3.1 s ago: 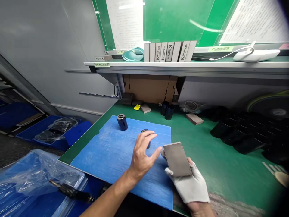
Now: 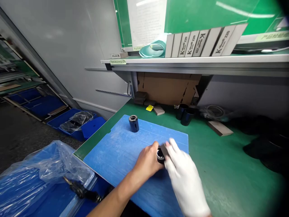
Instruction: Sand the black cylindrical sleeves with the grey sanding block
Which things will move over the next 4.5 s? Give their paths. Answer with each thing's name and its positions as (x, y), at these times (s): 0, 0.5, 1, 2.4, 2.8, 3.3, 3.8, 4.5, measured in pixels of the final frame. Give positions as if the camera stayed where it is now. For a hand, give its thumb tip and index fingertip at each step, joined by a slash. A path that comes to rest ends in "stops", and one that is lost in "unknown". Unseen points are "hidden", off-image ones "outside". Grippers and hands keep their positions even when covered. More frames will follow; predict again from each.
black cylindrical sleeve: (161, 155) (159, 157) (147, 158) (152, 150) (147, 150) (147, 150) (153, 154) (141, 155)
grey sanding block: (165, 151) (163, 153) (194, 160) (171, 155) (148, 151) (171, 148) (159, 154) (143, 154)
left hand: (163, 161)/(160, 152) (163, 162)/(161, 152) (155, 167)/(149, 151) (153, 160)/(152, 143) (151, 156)/(152, 142) (150, 158)/(149, 144) (158, 162)/(155, 149) (147, 155)/(149, 149)
right hand: (166, 154)/(164, 141) (165, 154)/(162, 141) (198, 159)/(201, 147) (171, 161)/(175, 146) (150, 156)/(148, 144) (170, 153)/(174, 139) (161, 163)/(163, 148) (145, 162)/(143, 149)

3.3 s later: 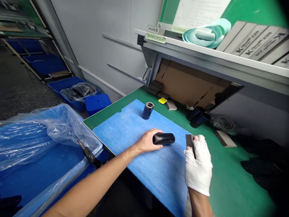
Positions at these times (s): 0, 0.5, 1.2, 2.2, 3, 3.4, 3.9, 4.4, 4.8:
black cylindrical sleeve: (164, 139) (168, 144) (155, 142) (164, 137) (161, 142) (159, 142) (164, 145) (160, 143) (166, 147)
grey sanding block: (191, 144) (177, 146) (160, 142) (164, 135) (159, 141) (162, 140) (177, 132) (165, 135) (159, 152)
left hand: (163, 147)/(163, 134) (172, 153)/(171, 141) (160, 144)/(162, 139) (161, 140)/(158, 140) (162, 147)/(163, 141) (163, 148)/(164, 143) (166, 155)/(167, 141) (163, 150)/(164, 142) (164, 147)/(166, 141)
right hand: (188, 148)/(196, 137) (177, 154)/(183, 142) (161, 149)/(160, 137) (162, 149)/(162, 138) (164, 150)/(163, 137) (165, 150)/(164, 137) (180, 142)/(179, 133) (165, 149)/(164, 136) (163, 150)/(164, 138)

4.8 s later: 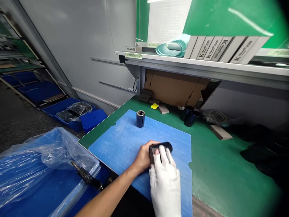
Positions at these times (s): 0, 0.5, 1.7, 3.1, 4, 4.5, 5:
black cylindrical sleeve: (161, 149) (161, 148) (154, 146) (156, 146) (158, 147) (160, 151) (160, 148)
grey sanding block: (154, 155) (179, 134) (154, 140) (162, 136) (166, 145) (161, 154) (171, 148)
left hand: (158, 149)/(160, 142) (161, 156)/(160, 143) (158, 150)/(160, 144) (160, 155)/(160, 141) stops
right hand: (157, 152)/(156, 140) (179, 138)/(179, 128) (157, 154)/(154, 141) (165, 150)/(162, 138) (168, 148)/(170, 135) (163, 148)/(161, 134) (171, 152)/(173, 138)

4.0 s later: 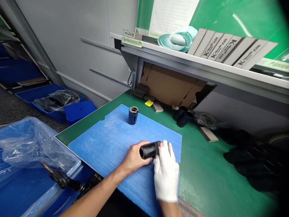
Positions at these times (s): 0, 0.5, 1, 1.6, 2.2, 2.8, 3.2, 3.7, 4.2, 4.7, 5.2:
black cylindrical sleeve: (150, 150) (152, 155) (152, 152) (150, 152) (155, 153) (154, 154) (155, 153) (155, 154) (155, 153) (155, 153) (163, 148)
grey sanding block: (158, 149) (152, 159) (163, 153) (158, 140) (178, 146) (147, 154) (168, 150) (187, 145) (167, 151) (177, 147) (181, 149)
left hand: (151, 159)/(152, 144) (151, 159)/(153, 146) (151, 160)/(153, 145) (152, 159)/(153, 147) (153, 163)/(154, 147) (153, 160)/(154, 147) (153, 161)/(155, 147) (153, 163)/(156, 146) (153, 163)/(156, 146) (153, 162)/(155, 147) (166, 158)/(160, 148)
right hand: (160, 152)/(163, 139) (155, 152)/(155, 137) (163, 157)/(167, 142) (157, 154)/(154, 141) (175, 155)/(178, 142) (160, 158)/(157, 142) (170, 159)/(174, 145) (184, 151)/(186, 140) (166, 160)/(169, 146) (176, 156)/(176, 143) (181, 158)/(188, 144)

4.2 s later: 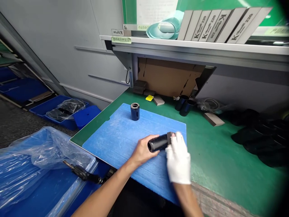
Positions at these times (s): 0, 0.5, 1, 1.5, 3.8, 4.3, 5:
black cylindrical sleeve: (159, 143) (159, 143) (165, 137) (165, 138) hidden (125, 107) (125, 107)
grey sanding block: (170, 139) (180, 134) (183, 135) (169, 127) (210, 137) (220, 155) (190, 162)
black cylindrical sleeve: (181, 103) (181, 103) (181, 103) (181, 103) (182, 96) (166, 140) (164, 146)
left hand: (159, 152)/(160, 136) (158, 151)/(159, 138) (170, 146)/(164, 138) (172, 141)/(170, 137) (184, 101)/(181, 92) (169, 131)/(177, 135) (170, 156)/(166, 140)
right hand: (171, 147)/(172, 135) (179, 143)/(179, 131) (183, 143)/(189, 129) (177, 143)/(176, 129) (220, 140)/(213, 130) (240, 160)/(236, 148) (197, 166)/(196, 152)

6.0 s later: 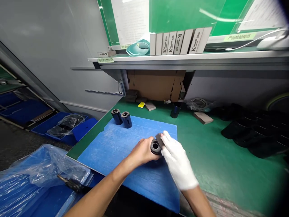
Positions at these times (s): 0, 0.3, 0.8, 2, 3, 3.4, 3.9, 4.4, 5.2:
grey sanding block: (160, 142) (165, 150) (155, 134) (141, 161) (137, 134) (140, 154) (141, 159) (156, 129) (140, 157)
black cylindrical sleeve: (156, 147) (157, 150) (155, 146) (147, 152) (142, 150) (146, 148) stops
left hand: (158, 157)/(156, 149) (158, 157)/(156, 149) (158, 156)/(158, 149) (143, 152)/(145, 145) (144, 155)/(144, 146) (144, 154)/(144, 146) (144, 152)/(144, 145) (147, 156)/(144, 144) (143, 150)/(144, 145)
right hand: (164, 148)/(160, 136) (163, 147)/(159, 134) (163, 149)/(157, 137) (139, 160)/(136, 146) (142, 145)/(137, 131) (145, 160)/(142, 146) (143, 155)/(139, 143) (157, 139)/(155, 127) (139, 155)/(136, 141)

